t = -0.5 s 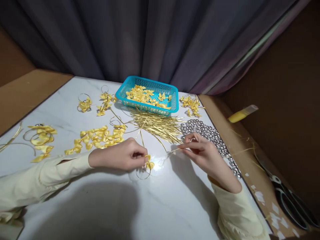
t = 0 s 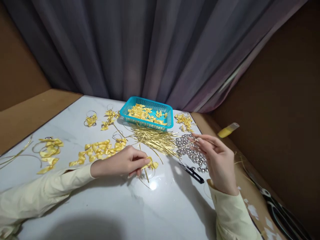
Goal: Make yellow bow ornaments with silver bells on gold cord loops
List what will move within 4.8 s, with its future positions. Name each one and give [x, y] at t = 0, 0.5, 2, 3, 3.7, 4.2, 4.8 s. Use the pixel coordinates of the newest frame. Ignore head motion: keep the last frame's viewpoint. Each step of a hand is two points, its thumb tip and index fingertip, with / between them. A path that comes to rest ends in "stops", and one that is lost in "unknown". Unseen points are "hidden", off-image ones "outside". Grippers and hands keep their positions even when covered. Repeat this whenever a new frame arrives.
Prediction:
yellow bow with silver bell and gold loop: [151, 164] [147, 155] [146, 172] [144, 151] [145, 159] [147, 165] [150, 165]
needle with thin yellow thread: [193, 141] [222, 161] hidden hidden hidden hidden hidden
left hand: [150, 160]/[139, 174] [137, 161]/[145, 160] [142, 173]/[136, 179] [141, 150]/[135, 161] [145, 154]/[134, 168] [146, 160]/[138, 177] [146, 162]/[138, 178]
right hand: [200, 139]/[199, 137] [247, 142]/[247, 139] [148, 176]/[145, 174] unknown

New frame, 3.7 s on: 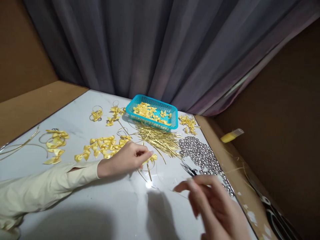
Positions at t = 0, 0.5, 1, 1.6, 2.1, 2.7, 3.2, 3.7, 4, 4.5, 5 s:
yellow bow with silver bell and gold loop: [152, 158] [154, 164] [157, 163] [157, 164] [156, 163] [155, 163] [154, 166] [156, 170] [156, 173] [156, 169] [157, 176]
needle with thin yellow thread: hidden hidden hidden hidden hidden [160, 170] [162, 177] [162, 171] [160, 168] [165, 180] [163, 175]
left hand: [152, 153]/[141, 166] [153, 159]/[144, 175] [154, 160]/[145, 175] [155, 165]/[152, 179] [155, 166]/[153, 176] [153, 165]/[147, 175] [152, 167]/[144, 177] [154, 173]/[147, 182] [155, 176]/[147, 185] [153, 171]/[149, 181] [155, 179]/[149, 188]
right hand: [193, 183]/[187, 190] [159, 174]/[147, 185] [155, 173]/[144, 179] [154, 173]/[146, 178] [170, 176]/[172, 167] [166, 176]/[161, 169] [170, 181]/[161, 186] [168, 169]/[162, 177] [166, 165]/[162, 174] [172, 177]/[169, 188] [171, 175]/[167, 185]

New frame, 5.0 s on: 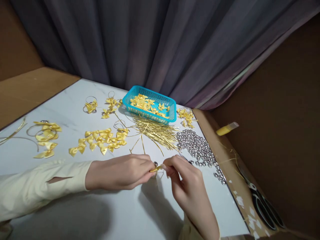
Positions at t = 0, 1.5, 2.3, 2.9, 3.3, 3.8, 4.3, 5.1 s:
yellow bow with silver bell and gold loop: [156, 169] [158, 161] [157, 162] [157, 162] [158, 163] stops
needle with thin yellow thread: [162, 168] [159, 176] hidden hidden hidden hidden hidden hidden
left hand: [154, 172]/[148, 180] [154, 163]/[149, 175] [155, 165]/[152, 176] [156, 164]/[155, 174] [157, 166]/[154, 175] [157, 162]/[151, 175] [156, 160]/[145, 178] [154, 160]/[155, 169]
right hand: [170, 167]/[166, 177] [167, 181]/[160, 180] [152, 180]/[156, 177] [153, 181]/[153, 169] [155, 180]/[152, 181] [159, 181]/[150, 182] [158, 180]/[149, 180] [162, 176]/[154, 181]

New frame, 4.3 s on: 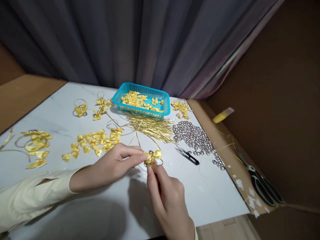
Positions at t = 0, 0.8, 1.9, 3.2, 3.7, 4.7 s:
yellow bow with silver bell and gold loop: [152, 157] [152, 157] [151, 156] [152, 163] [143, 171] [145, 175]
left hand: [147, 154]/[137, 173] [146, 154]/[148, 163] [150, 154]/[146, 166] [150, 164]/[146, 173] [147, 169]/[142, 181] [149, 178]/[141, 184]
right hand: [151, 173]/[144, 175] [156, 169]/[147, 174] [149, 171]/[142, 176] [153, 174]/[146, 176] [150, 164]/[153, 175] [159, 160]/[167, 172]

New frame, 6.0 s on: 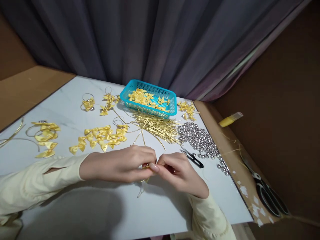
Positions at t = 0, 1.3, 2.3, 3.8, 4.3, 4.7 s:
yellow bow with silver bell and gold loop: [147, 169] [154, 167] [156, 170] [155, 169] [158, 172] [159, 172]
left hand: [155, 170]/[147, 177] [156, 169]/[154, 175] [160, 176]/[153, 178] [157, 170]/[157, 178] [160, 175]/[159, 179] [160, 174]/[161, 180]
right hand: [153, 167]/[162, 177] [161, 163]/[171, 180] [163, 167]/[171, 185] [160, 172]/[169, 188] [168, 169]/[170, 188] [168, 164]/[172, 183]

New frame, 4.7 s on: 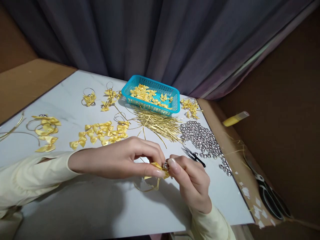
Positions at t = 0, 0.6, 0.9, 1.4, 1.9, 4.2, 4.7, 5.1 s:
yellow bow with silver bell and gold loop: [161, 171] [163, 171] [162, 170] [164, 172] [164, 171] [160, 152] [157, 158] [157, 161]
needle with thin yellow thread: hidden hidden hidden [174, 171] [173, 168] hidden [249, 152] [185, 128]
left hand: [163, 173]/[163, 180] [163, 169]/[166, 178] [162, 171]/[164, 179] [163, 172]/[164, 179] [162, 170]/[165, 179] [158, 148]/[158, 158] [158, 153]/[151, 163] [162, 155]/[153, 164]
right hand: [171, 163]/[175, 184] [172, 170]/[172, 187] [167, 177]/[168, 193] [177, 171]/[174, 186] [174, 166]/[177, 183] unknown

